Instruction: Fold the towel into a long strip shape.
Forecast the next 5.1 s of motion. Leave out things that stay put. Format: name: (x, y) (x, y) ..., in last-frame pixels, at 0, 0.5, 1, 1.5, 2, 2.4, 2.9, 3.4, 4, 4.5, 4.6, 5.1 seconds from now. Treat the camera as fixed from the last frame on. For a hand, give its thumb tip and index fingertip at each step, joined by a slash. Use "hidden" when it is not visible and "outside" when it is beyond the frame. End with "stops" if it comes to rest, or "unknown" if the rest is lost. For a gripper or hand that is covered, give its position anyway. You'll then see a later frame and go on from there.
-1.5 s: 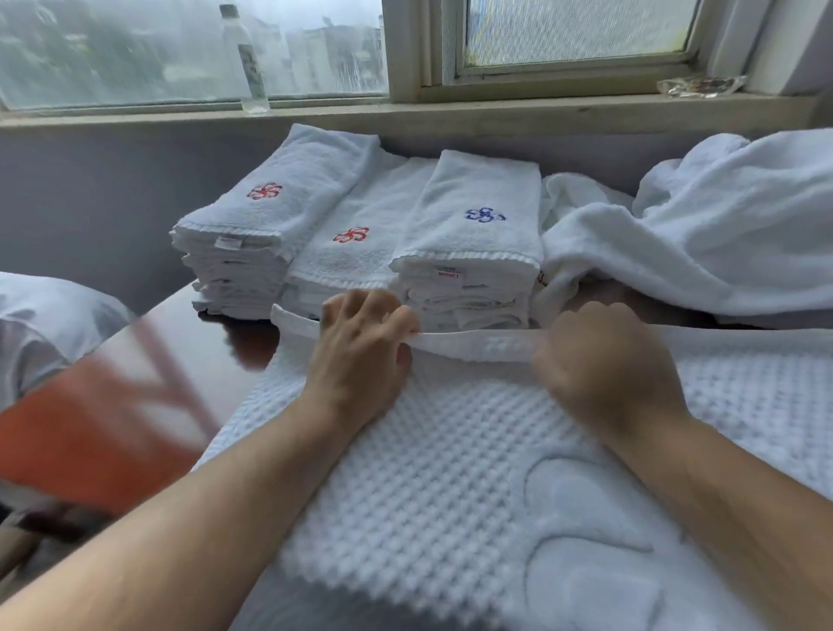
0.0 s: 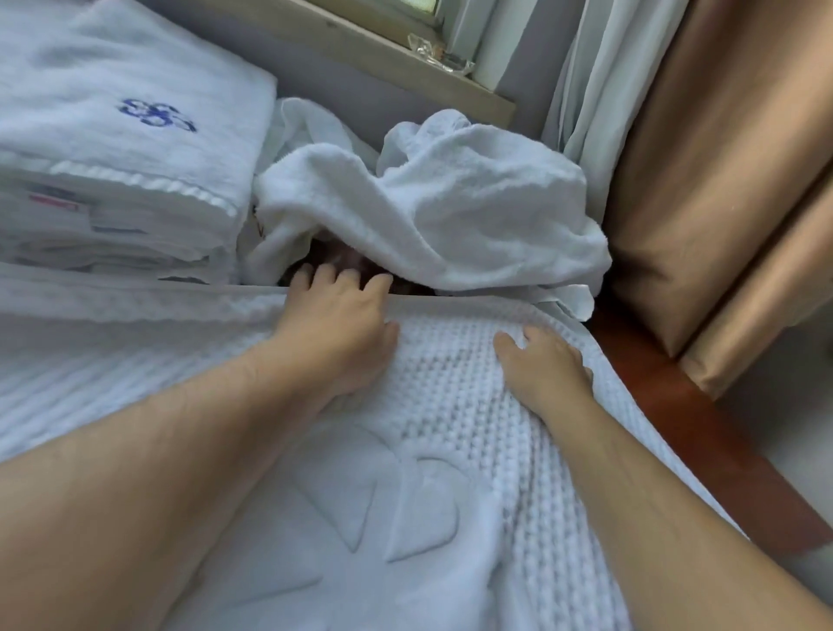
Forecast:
white waffle-textured towel: (358, 488) (364, 487) (382, 505) (379, 485) (396, 548) (385, 514) (394, 519) (402, 530) (387, 551) (386, 576) (380, 569) (365, 529)
left hand: (395, 315)/(387, 277) (419, 318)/(430, 313) (467, 380)/(444, 366) (376, 315)/(398, 316) (487, 446)/(467, 423) (469, 404)/(444, 385) (473, 415)/(468, 403) (508, 452)/(458, 444) (512, 471)/(512, 454) (511, 502)/(544, 480) (521, 495)/(544, 463) (405, 424)/(420, 338)
right hand: (503, 330)/(529, 326) (554, 281)/(529, 336) (548, 340)/(546, 357) (577, 364)/(570, 374) (597, 363)/(591, 380) (587, 353)/(567, 356) (610, 372)/(616, 392) (634, 372)/(689, 348) (553, 369)/(559, 359) (532, 357)/(568, 351) (532, 356)/(570, 347) (483, 321)/(477, 350)

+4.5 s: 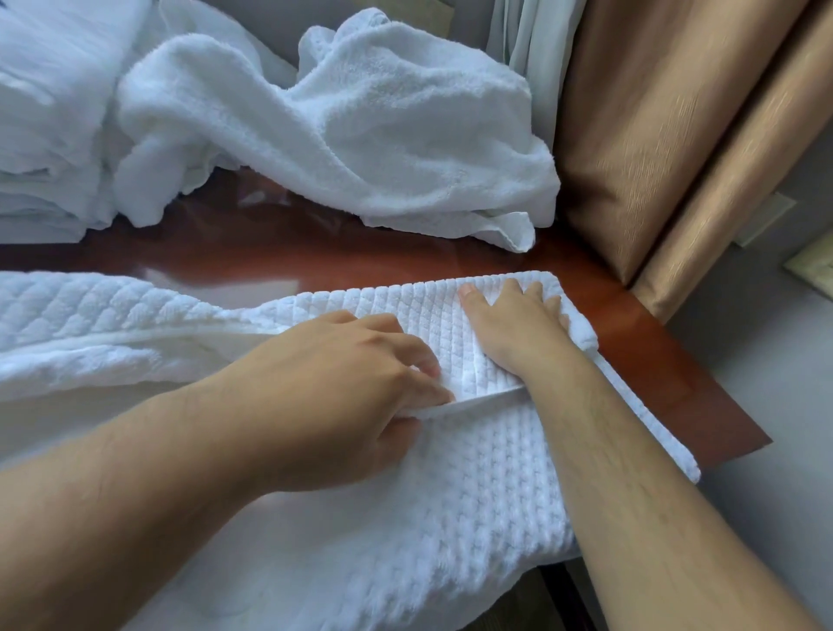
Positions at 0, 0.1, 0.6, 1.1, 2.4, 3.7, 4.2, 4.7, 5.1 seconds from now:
white waffle-textured towel: (306, 507) (301, 502) (264, 459) (112, 437) (74, 429) (28, 543) (35, 559) outside outside
left hand: (419, 420)/(459, 398) (430, 413)/(462, 382) (276, 337)/(303, 247) outside unknown
right hand: (468, 284)/(511, 279) (469, 283)/(514, 275) (400, 239)/(395, 272) outside/(91, 236) (71, 263)/(23, 235) outside outside outside outside

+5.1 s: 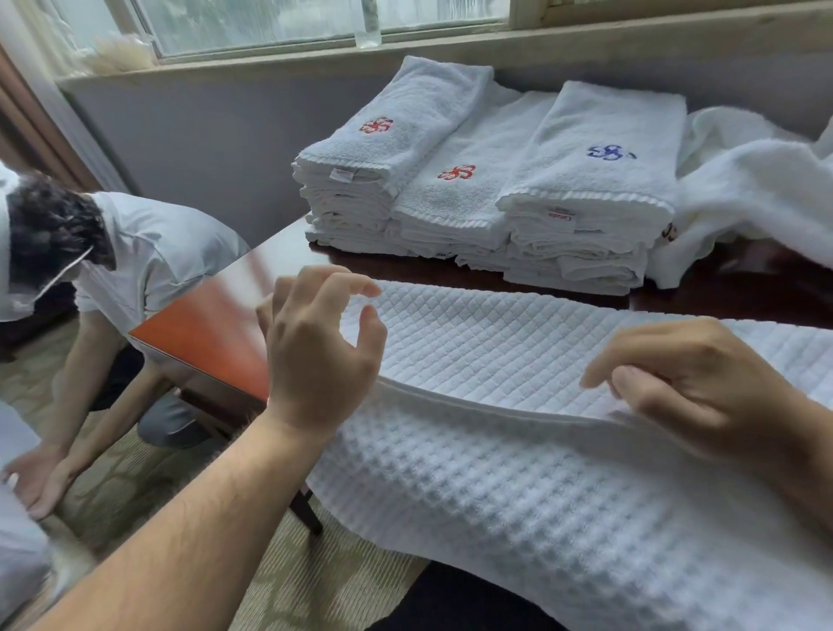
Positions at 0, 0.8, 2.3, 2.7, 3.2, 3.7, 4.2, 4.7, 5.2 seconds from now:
white waffle-textured towel: (664, 481) (707, 507) (726, 585) (733, 597) (686, 507) (672, 533) (659, 547) (625, 468) (698, 487)
left hand: (364, 308)/(372, 292) (694, 435)/(701, 423) outside outside (609, 413)/(723, 390) (384, 364)/(427, 334) (363, 370)/(392, 322) (417, 314)/(424, 283) (373, 366)/(384, 345)
right hand: (619, 370)/(583, 391) outside outside outside outside (569, 373)/(593, 326) (509, 383)/(528, 328) (508, 330)/(528, 290) (480, 416)/(490, 384)

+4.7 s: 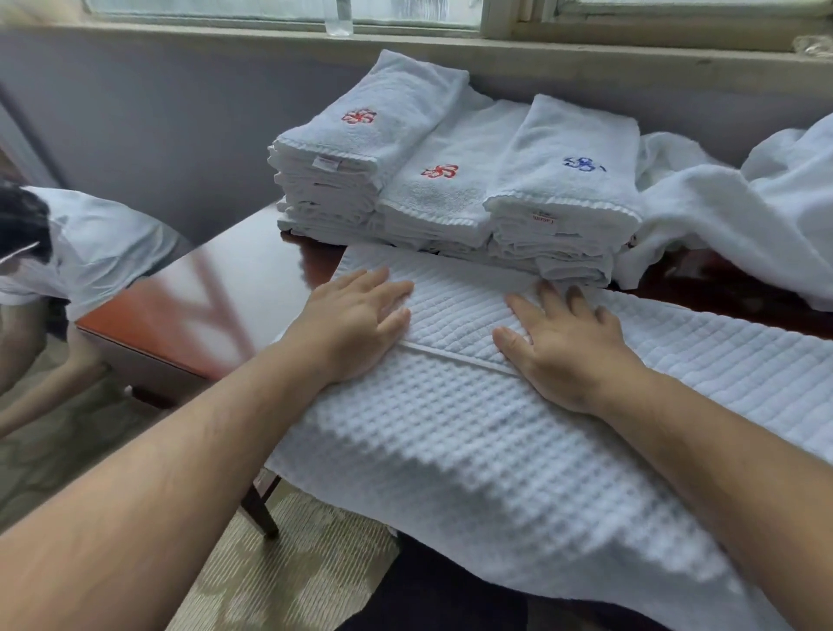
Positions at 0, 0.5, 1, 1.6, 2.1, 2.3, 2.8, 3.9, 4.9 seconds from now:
white waffle-textured towel: (599, 449) (673, 459) (613, 448) (641, 443) (606, 381) (590, 370) (626, 378) (585, 342) (723, 409)
left hand: (405, 307)/(409, 277) (373, 357)/(381, 337) (263, 434)/(290, 436) (281, 335)/(294, 338) (372, 267)/(382, 240) (391, 262)/(378, 238) (544, 304)/(546, 275) outside/(810, 333) outside
right hand: (498, 324)/(509, 287) (481, 404)/(484, 374) (454, 502)/(406, 441) (453, 471)/(464, 475) (525, 261)/(536, 275) (517, 261)/(525, 270) (655, 378)/(675, 342) outside outside

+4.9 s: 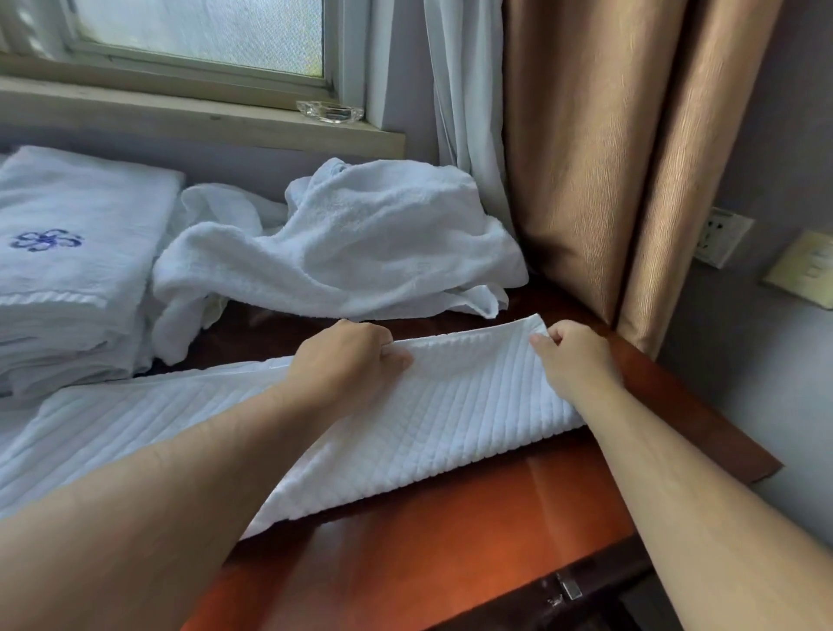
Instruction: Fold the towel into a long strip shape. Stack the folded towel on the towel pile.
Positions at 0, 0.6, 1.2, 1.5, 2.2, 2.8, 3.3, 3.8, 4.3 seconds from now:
white waffle-textured towel: (299, 442) (215, 469) (207, 449) (204, 446) (175, 453) (165, 461) outside (329, 423) (358, 423)
left hand: (405, 348)/(370, 365) (256, 393)/(233, 362) outside outside outside outside outside (380, 260)/(372, 230) (345, 352)/(345, 308)
right hand: (537, 333)/(545, 355) (320, 374)/(361, 355) (27, 464)/(98, 397) outside/(60, 417) outside outside (3, 347)/outside (457, 279)/(384, 330) (428, 329)/(437, 331)

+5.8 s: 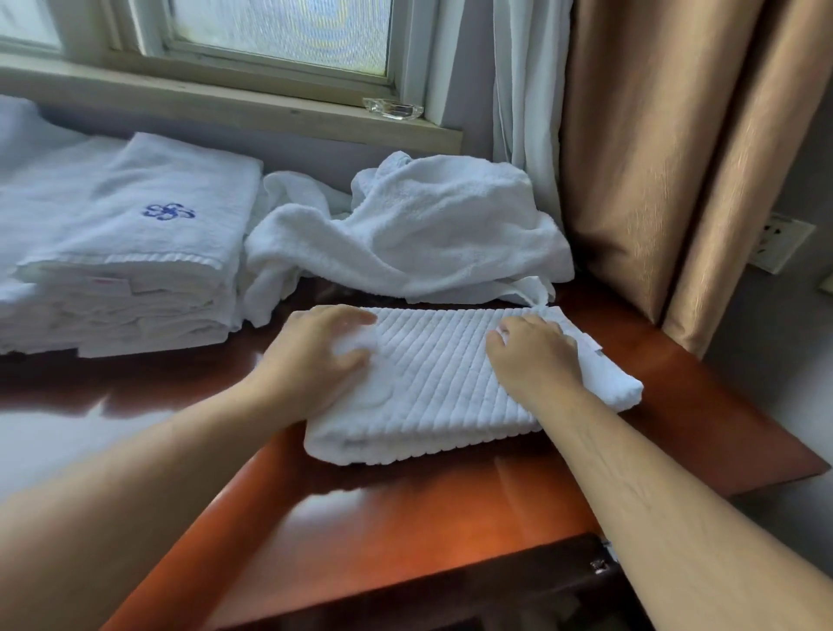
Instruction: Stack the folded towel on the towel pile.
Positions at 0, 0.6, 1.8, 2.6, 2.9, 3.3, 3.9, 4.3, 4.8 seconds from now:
white waffle-textured towel: (449, 380) (449, 380) outside outside (45, 214) (64, 225) (63, 230) (85, 247) (54, 221)
left hand: (368, 350)/(375, 317) (340, 366)/(329, 363) outside outside outside outside outside outside outside
right hand: (497, 328)/(502, 333) (417, 353)/(409, 366) outside outside (90, 136)/(96, 159) (127, 127)/(151, 149) (88, 83)/(99, 54) (14, 138)/(63, 127) (51, 169)/(85, 157)

